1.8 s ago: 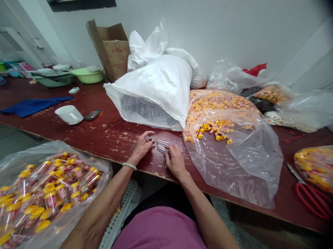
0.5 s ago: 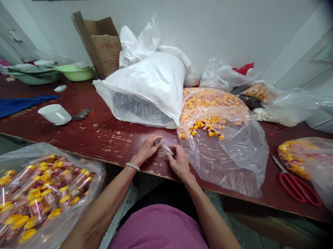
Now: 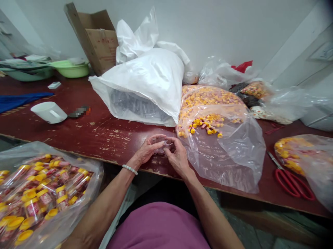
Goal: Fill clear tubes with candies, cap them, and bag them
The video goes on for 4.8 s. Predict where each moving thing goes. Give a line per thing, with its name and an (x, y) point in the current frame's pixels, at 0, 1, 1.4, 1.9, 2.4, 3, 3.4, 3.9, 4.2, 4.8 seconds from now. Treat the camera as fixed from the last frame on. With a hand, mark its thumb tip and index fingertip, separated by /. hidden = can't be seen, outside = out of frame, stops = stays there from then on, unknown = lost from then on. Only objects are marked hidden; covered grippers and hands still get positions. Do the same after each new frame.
bunch of clear plastic tubes: (164, 145) (159, 164) (160, 157) (151, 143) (142, 136) (150, 135) (153, 139) (154, 142) (159, 143) (161, 143)
left hand: (164, 145)/(165, 137) (168, 166)/(168, 160) (162, 151)/(171, 150) (157, 142)/(158, 137) (146, 135)/(145, 129) (155, 137)/(153, 133) (156, 141)/(153, 135) (163, 145)/(157, 135) (164, 150)/(163, 137) (168, 149)/(166, 138)
right hand: (167, 148)/(167, 139) (160, 150)/(158, 150) (161, 157)/(158, 153) (159, 144)/(158, 144) (162, 120)/(160, 117) (159, 132)/(164, 127) (162, 138)/(166, 132) (165, 142)/(164, 138) (166, 141)/(166, 133) (167, 142)/(167, 137)

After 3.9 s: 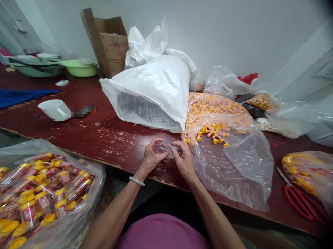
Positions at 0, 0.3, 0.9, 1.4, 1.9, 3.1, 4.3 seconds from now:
bunch of clear plastic tubes: (161, 148) (166, 150) (167, 150) (166, 148) (168, 150) stops
yellow cap with pink candy: hidden hidden hidden hidden (187, 151) (175, 151) (176, 151)
left hand: (170, 153)/(164, 142) (170, 157)/(170, 144) (175, 157)/(173, 145) (176, 157)/(172, 145) stops
right hand: (172, 149)/(171, 145) (173, 148)/(173, 139) (173, 149)/(173, 144) (214, 138)/(213, 137) (186, 152)/(181, 146) (199, 137)/(198, 136) (185, 147)/(180, 138)

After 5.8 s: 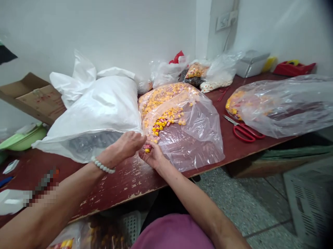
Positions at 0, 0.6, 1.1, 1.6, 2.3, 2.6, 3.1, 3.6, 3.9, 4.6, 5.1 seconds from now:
bunch of clear plastic tubes: hidden hidden (123, 164) (126, 163) (133, 168) (133, 169) (134, 167) (136, 166) (136, 168) (137, 166) (136, 165)
yellow cap with pink candy: (147, 149) (286, 105) hidden hidden hidden hidden hidden hidden hidden hidden hidden
right hand: (145, 138)/(144, 143) (294, 97)/(296, 97) (243, 125)/(246, 118) (153, 142)/(153, 141) (134, 160)/(134, 159) (133, 165)/(130, 158) (156, 134)/(155, 133) (153, 137)/(151, 135) (133, 163)/(122, 161) (144, 166)/(127, 159) (154, 136)/(154, 136)

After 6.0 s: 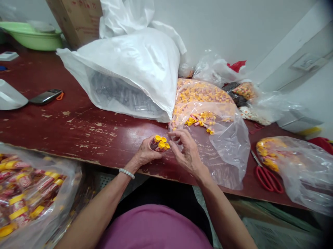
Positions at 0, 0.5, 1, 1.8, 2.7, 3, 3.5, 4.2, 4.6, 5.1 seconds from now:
bunch of clear plastic tubes: (159, 145) (160, 143) (160, 143) (158, 142) (143, 163) (120, 168) outside hidden hidden hidden
left hand: (166, 154)/(163, 144) (166, 153)/(163, 142) (166, 153)/(163, 143) (165, 153)/(162, 143) (153, 169)/(150, 162) (125, 175)/(126, 162) outside (94, 121)/(95, 113) (144, 111)/(148, 102) (142, 121)/(147, 113)
right hand: (171, 144)/(167, 136) (191, 131)/(187, 128) (182, 125)/(183, 126) (164, 149)/(153, 142) (140, 171)/(141, 150) (118, 190)/(121, 154) (146, 167)/(146, 156) (148, 160)/(145, 158) (153, 155)/(148, 156) (155, 155)/(149, 155)

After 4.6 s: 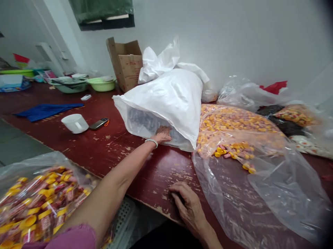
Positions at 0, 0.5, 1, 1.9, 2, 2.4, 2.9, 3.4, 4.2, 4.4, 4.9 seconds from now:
bunch of clear plastic tubes: hidden (169, 143) (175, 173) (175, 176) (178, 175) (176, 177) (150, 163) (157, 159) (163, 165) stops
left hand: (168, 137)/(172, 129) (166, 148)/(170, 140) (171, 180)/(180, 165) (177, 179)/(179, 169) (176, 182)/(179, 177) (178, 186)/(181, 172) (148, 158)/(153, 150) (164, 164)/(158, 153) (173, 169)/(167, 157) stops
right hand: (176, 193)/(170, 192) (177, 193)/(171, 192) (177, 181)/(173, 174) (186, 178)/(190, 168) (186, 180)/(189, 169) (180, 178)/(182, 171) (166, 142)/(160, 139) (166, 155)/(167, 146) (248, 180)/(251, 172) (241, 162)/(251, 159) (219, 151)/(221, 147)

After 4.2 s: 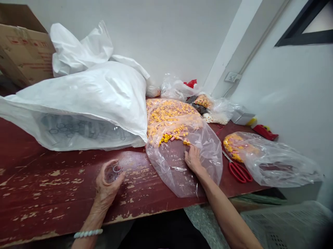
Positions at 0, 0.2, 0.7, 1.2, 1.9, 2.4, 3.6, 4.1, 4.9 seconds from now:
bunch of clear plastic tubes: (113, 172) (113, 172) (114, 172) (127, 175) (145, 183) (142, 181) (144, 177) (148, 181) (141, 180)
left hand: (125, 172)/(117, 162) (126, 172)/(117, 162) (127, 172)/(118, 162) (139, 178)/(133, 166) (153, 190)/(152, 173) (152, 189)/(149, 173) (152, 188)/(149, 172) (152, 191)/(154, 173) (147, 192)/(146, 183)
right hand: (186, 151)/(186, 145) (180, 141)/(186, 136) (166, 138)/(168, 134) (173, 139)/(178, 134) (154, 173)/(147, 166) (174, 163)/(169, 156) (163, 170)/(159, 161) (169, 166)/(164, 160) (166, 158)/(164, 153)

